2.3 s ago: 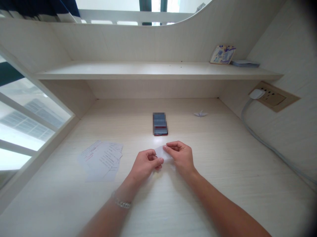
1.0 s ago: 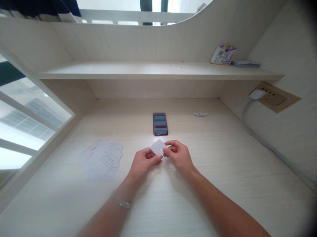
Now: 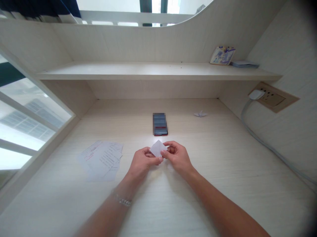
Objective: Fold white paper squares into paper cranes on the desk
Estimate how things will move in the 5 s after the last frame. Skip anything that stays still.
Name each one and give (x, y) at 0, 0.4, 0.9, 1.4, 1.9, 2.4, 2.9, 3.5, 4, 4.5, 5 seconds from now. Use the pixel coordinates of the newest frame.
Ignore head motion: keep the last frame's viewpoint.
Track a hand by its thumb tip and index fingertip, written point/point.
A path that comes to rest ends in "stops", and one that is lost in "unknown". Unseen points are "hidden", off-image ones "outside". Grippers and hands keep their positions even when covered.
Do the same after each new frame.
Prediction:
folded white paper square: (158, 149) (160, 146) (159, 147) (158, 152) (161, 154) (160, 157) (163, 154) (164, 155) (164, 158) (161, 159) (163, 161)
left hand: (163, 160)/(160, 154) (165, 158)/(163, 161) (162, 158)/(161, 151) (160, 154)/(159, 155) (161, 153)/(161, 155) (160, 152)/(160, 152) (160, 151)/(159, 152) (162, 152)/(161, 150) (162, 154)/(162, 152) (160, 155)/(160, 154) (159, 157)/(161, 156)
right hand: (162, 152)/(163, 146) (164, 150)/(165, 144) (163, 151)/(164, 146) (164, 149)/(163, 147) (163, 150)/(163, 149) (162, 157)/(163, 154) (166, 151)/(166, 152) (166, 151)/(166, 151) (166, 154)/(164, 152) (165, 156)/(162, 153) (166, 158)/(164, 155)

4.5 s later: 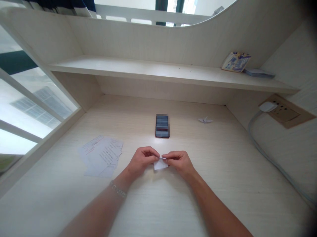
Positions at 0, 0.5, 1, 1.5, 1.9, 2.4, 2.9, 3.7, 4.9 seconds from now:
left hand: (159, 159)/(160, 158) (159, 160)/(160, 160) (160, 162)/(161, 161) (156, 158)/(160, 157) (157, 159)/(159, 157) (156, 155)/(158, 152) stops

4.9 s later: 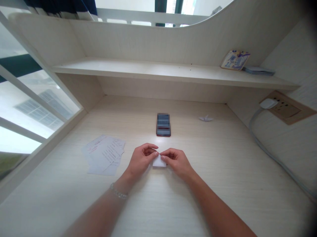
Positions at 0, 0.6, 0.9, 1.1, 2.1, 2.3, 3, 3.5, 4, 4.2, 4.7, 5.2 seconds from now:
folded white paper square: (159, 161) (159, 160) (158, 160) (158, 160) (159, 162) (159, 164) (158, 157) (162, 158) (170, 156) (170, 155) (157, 158) (158, 160)
left hand: (159, 153)/(158, 149) (160, 154)/(159, 149) (159, 152)/(157, 148) (159, 152)/(157, 148) (161, 154)/(160, 157) (161, 155)/(161, 159) (158, 150)/(157, 153) (161, 154)/(161, 156) (153, 158)/(155, 162) (154, 154)/(156, 157) (158, 151)/(158, 152) (157, 149)/(156, 152)
right hand: (162, 158)/(160, 157) (162, 156)/(161, 156) (162, 157)/(161, 156) (162, 157)/(161, 157) (161, 157)/(161, 161) (163, 159)/(162, 163) (164, 155)/(163, 157) (166, 151)/(165, 155) (172, 149)/(173, 153) (173, 147)/(173, 151) (164, 156)/(163, 159) (166, 159)/(165, 162)

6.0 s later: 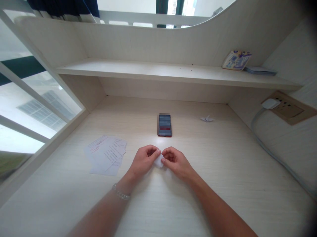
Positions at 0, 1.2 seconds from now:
right hand: (162, 160)/(163, 155) (166, 153)/(167, 154)

